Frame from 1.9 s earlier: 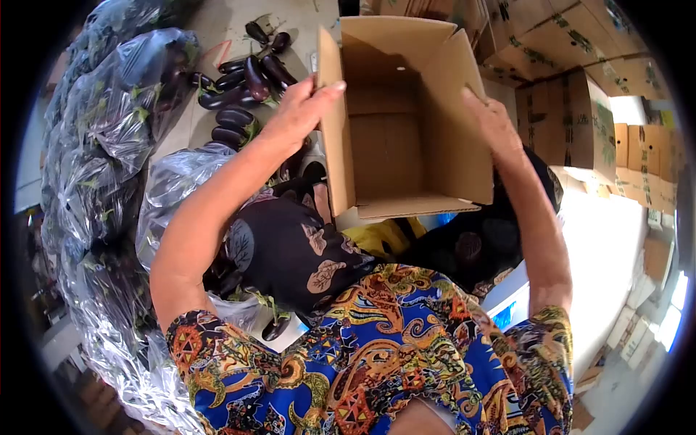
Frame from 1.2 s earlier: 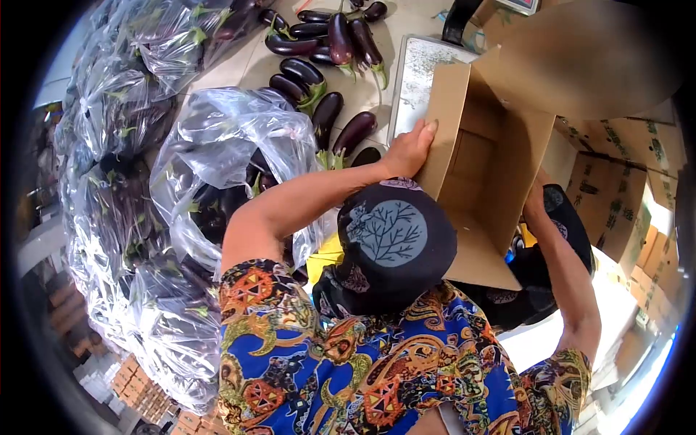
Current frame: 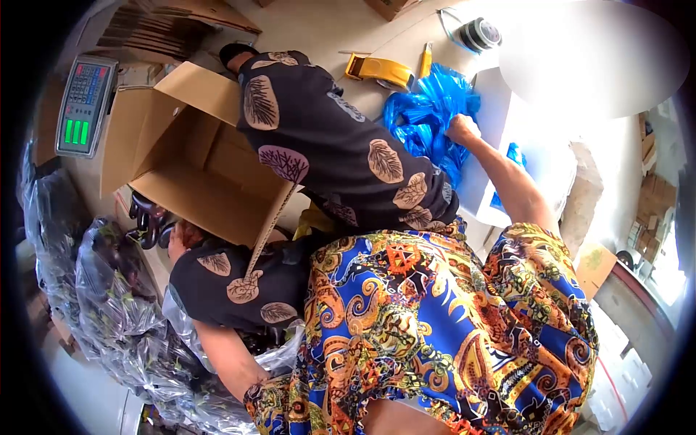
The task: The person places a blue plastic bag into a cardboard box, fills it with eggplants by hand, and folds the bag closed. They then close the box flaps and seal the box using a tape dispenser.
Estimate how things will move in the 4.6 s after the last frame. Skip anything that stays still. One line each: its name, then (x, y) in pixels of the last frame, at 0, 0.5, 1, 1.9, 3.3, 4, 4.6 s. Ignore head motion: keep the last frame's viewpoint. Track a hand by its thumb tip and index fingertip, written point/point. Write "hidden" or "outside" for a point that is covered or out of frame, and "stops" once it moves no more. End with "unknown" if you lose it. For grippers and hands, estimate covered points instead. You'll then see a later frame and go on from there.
blue plastic bag: (440, 109) (436, 107) (441, 115) (131, 256) (150, 304) (165, 306) (143, 278)
left hand: (178, 225)/(186, 218) (151, 224)/(156, 216) (127, 239)/(128, 229) (171, 206)/(178, 196) (270, 264)/(268, 240) (219, 183)/(203, 150) (148, 198)/(151, 186)
right hand: (443, 129)/(453, 129) (441, 118)/(451, 119) (465, 97)/(465, 106) unknown

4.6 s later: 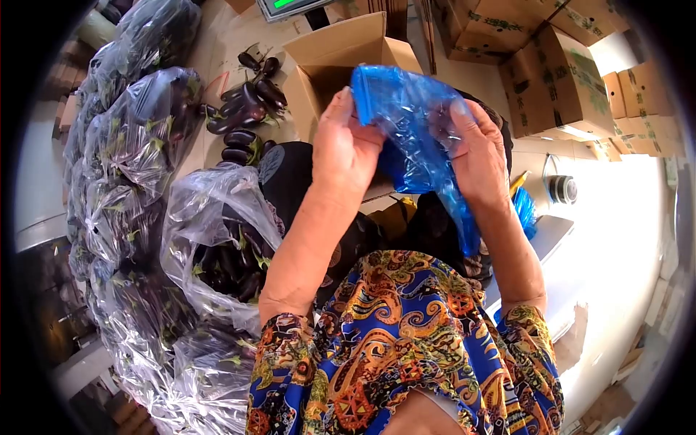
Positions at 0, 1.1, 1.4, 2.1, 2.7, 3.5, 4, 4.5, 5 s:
open cardboard box: (348, 82) (348, 82) (348, 82) (348, 82) (348, 82) (348, 82) (348, 82) (378, 119) (390, 140)
blue plastic bag: (413, 125) (375, 96) (367, 80) (378, 88) (369, 80) (353, 94) (363, 136) (379, 119) (392, 140)
left hand: (346, 88)/(362, 85) (263, 113)/(264, 118) (251, 70)/(258, 73) (286, 116)/(295, 114) (315, 135)/(308, 112) (267, 160)/(267, 162) (291, 186)/(288, 186) (311, 152)/(320, 149) (315, 183)/(324, 175)
right hand: (459, 105)/(443, 100) (503, 47)/(493, 52) (475, 6)/(463, 22) (483, 62)/(485, 71) (422, 102)/(414, 91) (463, 129)/(466, 126) (450, 235)/(427, 232) (482, 189)/(473, 182) (477, 102)/(471, 105)

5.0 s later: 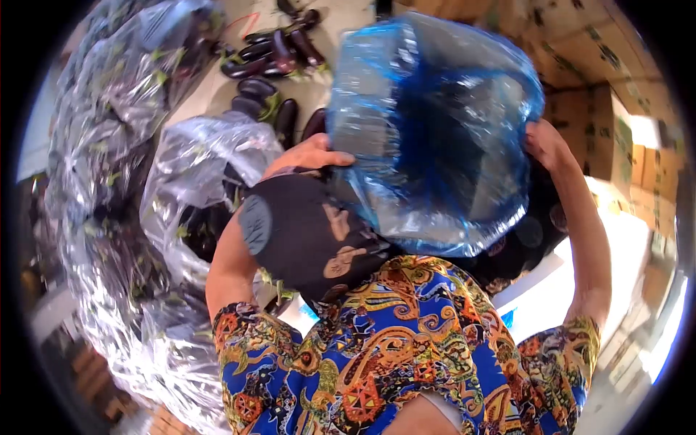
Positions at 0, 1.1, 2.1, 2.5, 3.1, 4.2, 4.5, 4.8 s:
open cardboard box: (435, 136) (442, 106) stops
blue plastic bag: (435, 136) (461, 120) (430, 95) stops
reddish-purple eggplant: (315, 123) (317, 132) (253, 63) (413, 66) hidden hidden hidden hidden
plump dark eggplant with bent stem: (257, 87) (257, 87) (257, 87) (257, 87) (257, 87) (241, 76) (236, 71) (270, 65)
left hand: (351, 162)/(360, 155) (326, 151)/(310, 135) (276, 97)/(268, 68) (267, 128)/(273, 118) (296, 86)/(277, 81) (240, 92)/(242, 85) (218, 125)/(242, 81) (248, 138)/(256, 77)
right hand: (522, 125)/(513, 124) (465, 103)/(463, 90) (413, 108)/(406, 88) (438, 81)/(446, 76) (425, 119)/(423, 105) (439, 123)/(429, 112) (427, 116)/(423, 108) (401, 87)/(397, 79)

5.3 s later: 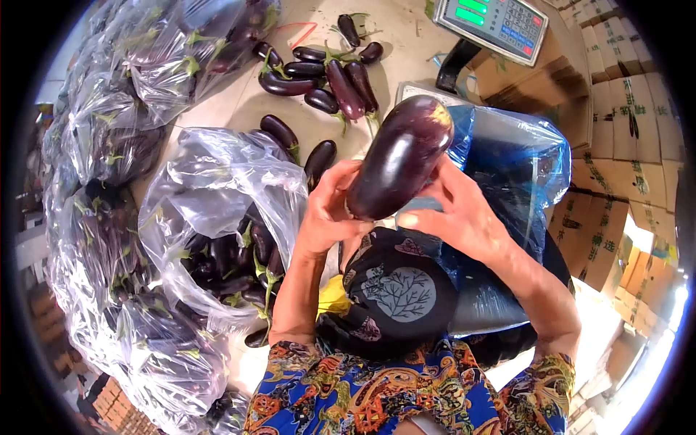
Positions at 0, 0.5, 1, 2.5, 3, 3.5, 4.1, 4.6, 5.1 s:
plump dark eggplant with bent stem: (401, 156) (515, 163) hidden hidden hidden hidden hidden hidden hidden
long reddish eggplant: (345, 89) (345, 89) (345, 89) (283, 102) (268, 126) stops
long dark purple eggplant: hidden hidden hidden hidden (256, 240) (254, 246) (261, 231) (256, 247) (271, 294)
left hand: (370, 231)/(358, 160) (313, 188)/(315, 166) (314, 166)/(303, 155) (290, 136)/(280, 132) (261, 257)/(243, 249) (266, 220)/(267, 213) (264, 195)/(246, 200) (245, 248)/(258, 241) (267, 340)/(268, 281)
right hand: (404, 212)/(407, 161) (548, 160)/(494, 152) (462, 177)/(471, 165) (460, 167)/(473, 156) (450, 165)/(447, 155) (470, 192)/(465, 183) (471, 210)/(470, 204) (462, 214)/(457, 205) (475, 212)/(467, 194)

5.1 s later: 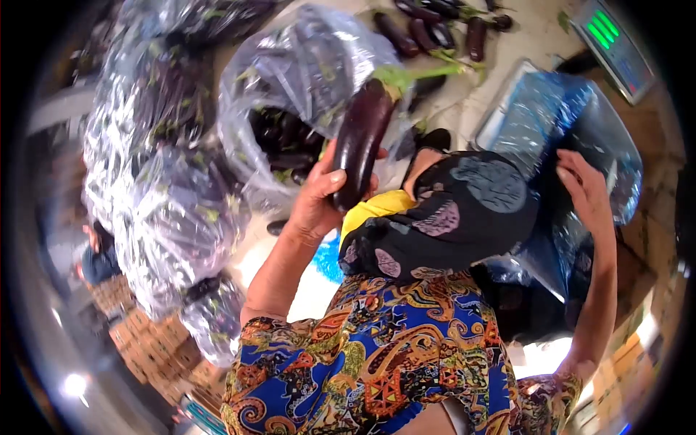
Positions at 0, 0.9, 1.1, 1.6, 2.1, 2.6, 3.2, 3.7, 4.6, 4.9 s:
curved glossy eggplant: hidden hidden hidden hidden hidden (316, 108) (561, 135) (530, 159) hidden hidden
left hand: (342, 177)/(362, 132) (360, 150)/(363, 138) (327, 181)/(327, 173) (295, 133)/(289, 120) (274, 107)/(278, 90) (275, 140)/(311, 129) (547, 117)/(538, 131) (534, 174)/(526, 154) (285, 202)/(289, 199) (309, 234)/(303, 228)
right hand: (565, 170)/(561, 155) (538, 164)/(527, 159) (516, 168)/(507, 166) (510, 181)/(509, 176) (519, 192)/(519, 186) (550, 181)/(550, 171) (588, 183)/(605, 173) (562, 178)/(581, 174) (587, 179)/(598, 175) (615, 184)/(615, 177)

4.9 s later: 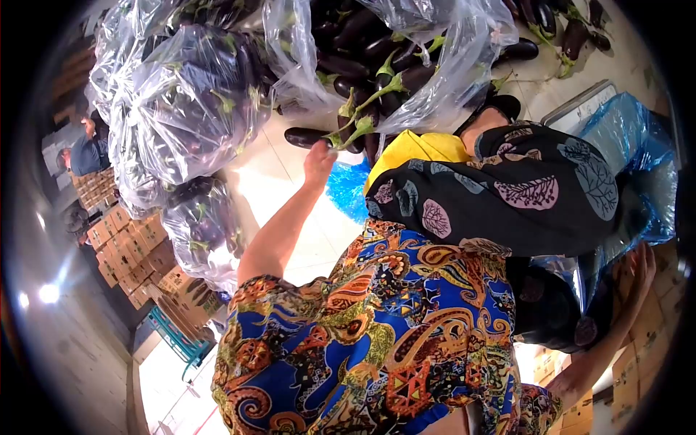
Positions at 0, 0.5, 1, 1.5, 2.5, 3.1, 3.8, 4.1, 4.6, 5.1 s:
thick dark eggplant with straight stem: hidden (322, 123) (459, 34) (611, 220) hidden hidden hidden hidden hidden hidden
dark oval eggplant: (308, 138) (308, 138) (308, 138) (308, 138) hidden outside (610, 220) (571, 200) hidden hidden
left hand: (334, 155)/(327, 146) (310, 118)/(316, 103) outside (592, 114)/(585, 109) (326, 154)/(325, 143) outside (637, 248)/(629, 222) (595, 210)/(589, 197) (472, 13)/(465, 23) (325, 129)/(330, 130)
right hand: (646, 246)/(646, 239) (663, 255)/(664, 246) (651, 221)/(656, 197) (607, 213)/(610, 195) (596, 227)/(605, 223) (627, 236)/(631, 229) (638, 246)/(641, 237) (637, 239)/(641, 233) (614, 236)/(618, 225) (617, 231)/(617, 220)

